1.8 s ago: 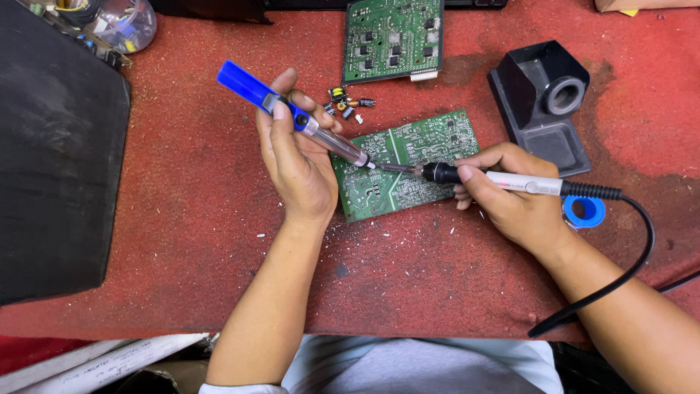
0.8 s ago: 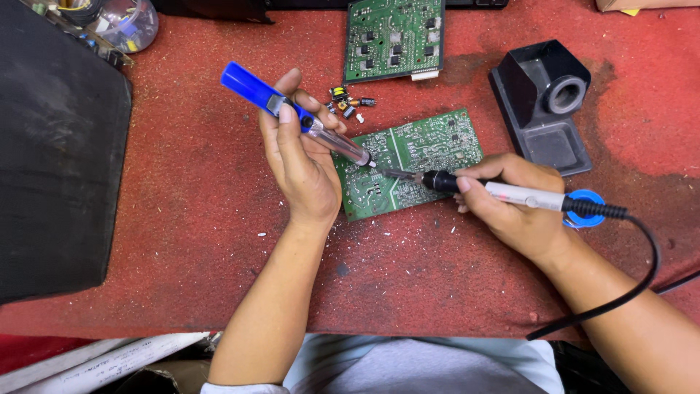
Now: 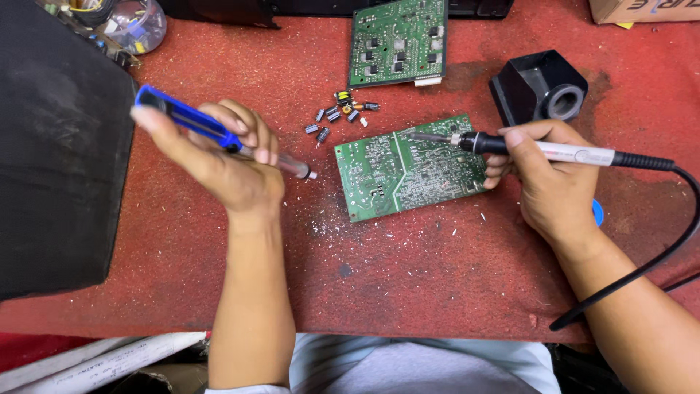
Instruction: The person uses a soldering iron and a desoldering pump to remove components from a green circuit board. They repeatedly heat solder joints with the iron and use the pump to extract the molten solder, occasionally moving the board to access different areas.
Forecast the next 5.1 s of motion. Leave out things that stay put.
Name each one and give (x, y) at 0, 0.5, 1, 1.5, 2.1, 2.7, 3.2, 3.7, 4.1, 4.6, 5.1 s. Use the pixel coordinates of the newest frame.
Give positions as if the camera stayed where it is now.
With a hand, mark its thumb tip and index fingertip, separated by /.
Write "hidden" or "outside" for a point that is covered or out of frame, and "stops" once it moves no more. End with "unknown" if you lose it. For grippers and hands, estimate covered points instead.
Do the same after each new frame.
blue and silver desoldering pump: (226, 138) (234, 144) (232, 130) (296, 113) (317, 117) (319, 115) (344, 106) (223, 126) (223, 124) (341, 101) (334, 107)
white and black soldering iron: (536, 150) (528, 153) (532, 149) (529, 150) (522, 154) (524, 158) (558, 136) (552, 136) (551, 135) (543, 140) (544, 140)
left hand: (142, 124)/(240, 138) (159, 121)/(257, 149) (207, 95)/(136, 60) (272, 95)/(258, 65) (304, 101)/(282, 68) (309, 100)/(284, 67) (364, 105)/(328, 59) (176, 100)/(211, 58) (181, 106)/(184, 58) (322, 79)/(327, 57) (311, 93)/(316, 67)
right hand: (512, 130)/(506, 139) (502, 137)/(500, 144) (507, 132)/(503, 139) (503, 132)/(499, 148) (490, 139)/(489, 150) (489, 144)/(490, 158) (539, 114)/(530, 125) (532, 115)/(523, 127) (530, 114)/(526, 126) (515, 120)/(514, 139) (515, 121)/(513, 138)

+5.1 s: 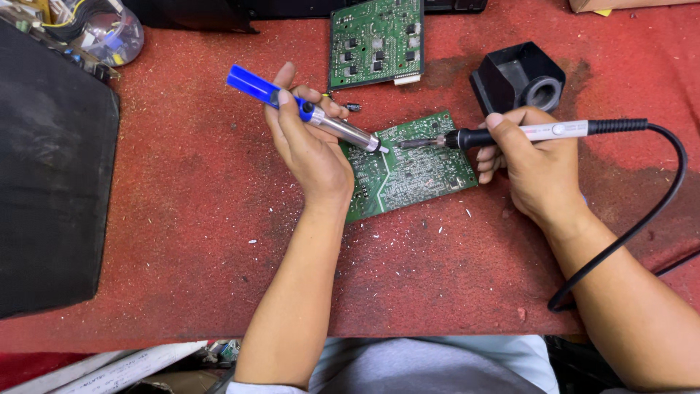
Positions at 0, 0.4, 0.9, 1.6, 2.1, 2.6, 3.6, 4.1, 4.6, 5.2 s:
blue and silver desoldering pump: (308, 112) (314, 112) (312, 110) (315, 111) (324, 109) (370, 92) (189, 116) (281, 109) (305, 112) (307, 111)
white and black soldering iron: (521, 134) (522, 134) (522, 134) (522, 133) (527, 132) (560, 114) (540, 122) stops
left hand: (283, 98)/(287, 72) (290, 102)/(295, 71) (290, 99)/(294, 70) (291, 100)/(296, 70) (302, 99)/(306, 68) (389, 92)/(370, 49) (140, 98)/(114, 66) (247, 94)/(258, 64) (277, 96)/(281, 69) (280, 97)/(282, 69)
right hand: (491, 116)/(490, 133) (492, 116)/(491, 134) (492, 116)/(491, 134) (493, 115)/(491, 134) (496, 115)/(496, 131) (534, 92)/(532, 108) (508, 104)/(510, 121) (507, 107)/(508, 127) stops

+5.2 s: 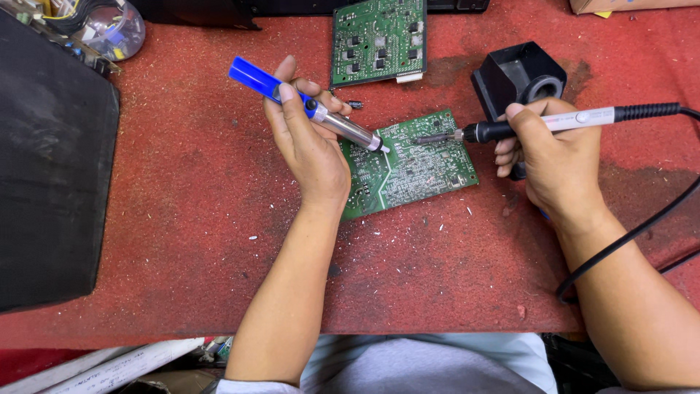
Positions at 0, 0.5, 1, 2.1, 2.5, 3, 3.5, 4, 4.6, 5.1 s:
blue and silver desoldering pump: (311, 107) (316, 107) (319, 107) (351, 97) (389, 71) (221, 119) (237, 114) (298, 105) (320, 109) (325, 109)
white and black soldering iron: (544, 124) (541, 135) (534, 150) (537, 145) (604, 100) (538, 117) (497, 140) (539, 145) stops
green circuit board with white line: (398, 164) (398, 164) (398, 164) (398, 164) (398, 164) (398, 164) (367, 176) stops
left hand: (284, 92)/(286, 64) (292, 92)/(295, 63) (295, 92)/(299, 66) (336, 84)/(336, 55) (412, 71)/(414, 61) (149, 96)/(221, 114) (192, 93)/(195, 59) (278, 88)/(265, 59) (304, 91)/(293, 63) (312, 92)/(301, 65)
right hand: (511, 106)/(513, 128) (504, 116)/(510, 136) (495, 130)/(503, 148) (497, 127)/(500, 144) (605, 68)/(592, 89) (522, 100)/(511, 104) (483, 127)/(473, 129) (504, 118)/(504, 145) stops

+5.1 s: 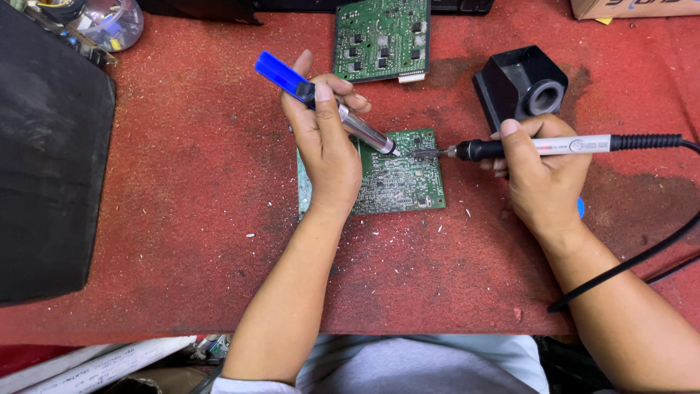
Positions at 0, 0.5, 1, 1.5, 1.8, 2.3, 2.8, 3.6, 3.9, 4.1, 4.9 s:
blue and silver desoldering pump: (330, 106) (333, 106) (337, 105) (335, 105) (335, 103) (338, 107) (292, 100) (220, 105) (224, 103) (223, 105) (220, 108)
white and black soldering iron: (540, 147) (539, 155) (535, 168) (540, 164) (538, 163) (551, 156) (546, 146) (462, 187) (503, 159) (481, 139) (514, 129)
left hand: (318, 89)/(307, 61) (326, 91)/(311, 61) (332, 91)/(314, 59) (331, 92)/(312, 58) (332, 90)/(314, 58) (328, 92)/(312, 57) (274, 83)/(257, 53) (211, 80)/(189, 64) (216, 81)/(195, 61) (210, 84)/(191, 60) (198, 87)/(186, 65)
right hand: (507, 121)/(505, 144) (501, 132)/(505, 156) (490, 146)/(500, 162) (497, 142)/(508, 161) (498, 140)/(500, 155) (510, 134)/(510, 151) (506, 123)/(507, 141) (424, 191)/(429, 156) (462, 146)/(466, 127) (450, 131)/(445, 121) (490, 111)/(474, 129)

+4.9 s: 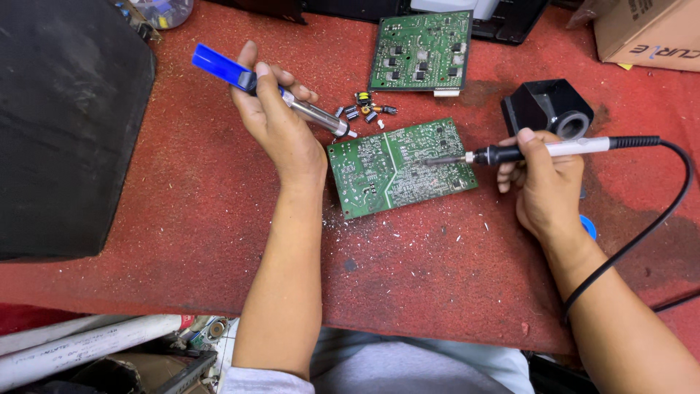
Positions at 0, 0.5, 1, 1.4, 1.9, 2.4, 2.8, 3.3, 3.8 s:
blue and silver desoldering pump: (275, 93) (278, 92) (277, 94) (258, 93) (255, 95) (264, 96) (269, 95) stops
white and black soldering iron: (544, 150) (538, 151) (533, 152) (538, 152) (485, 124) (457, 147) (452, 148) stops
left hand: (260, 70)/(250, 49) (262, 71)/(252, 47) (261, 71)/(253, 48) (241, 72)/(231, 49) (242, 72)/(229, 51) (251, 73)/(243, 51) (258, 74)/(249, 52) stops
right hand: (523, 131)/(505, 146) (519, 133)/(502, 145) (516, 133)/(499, 141) (521, 132)/(502, 146) (460, 109)/(460, 115) (429, 133)/(431, 142) (425, 133)/(427, 143) stops

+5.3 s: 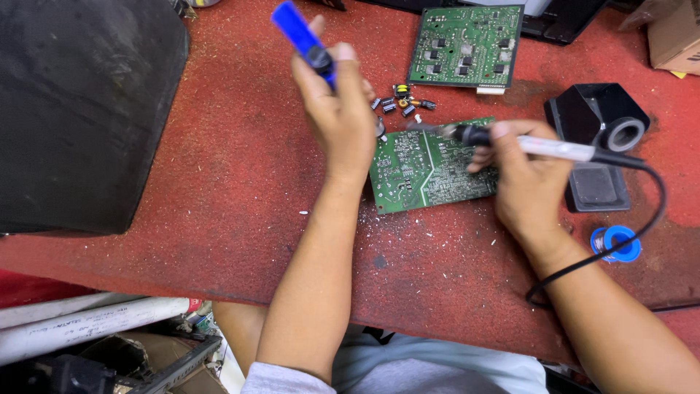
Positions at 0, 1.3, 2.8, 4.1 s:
blue and silver desoldering pump: (328, 71) (290, 75) (326, 77) (408, 64)
white and black soldering iron: (523, 143) (507, 153) (500, 167) (575, 126)
left hand: (340, 50)/(320, 25) (264, 48)/(245, 19) (307, 55)/(304, 20) (421, 76)/(399, 26)
right hand: (497, 126)/(498, 131) (476, 138)/(475, 143) (464, 151)/(467, 155) (560, 102)/(560, 110)

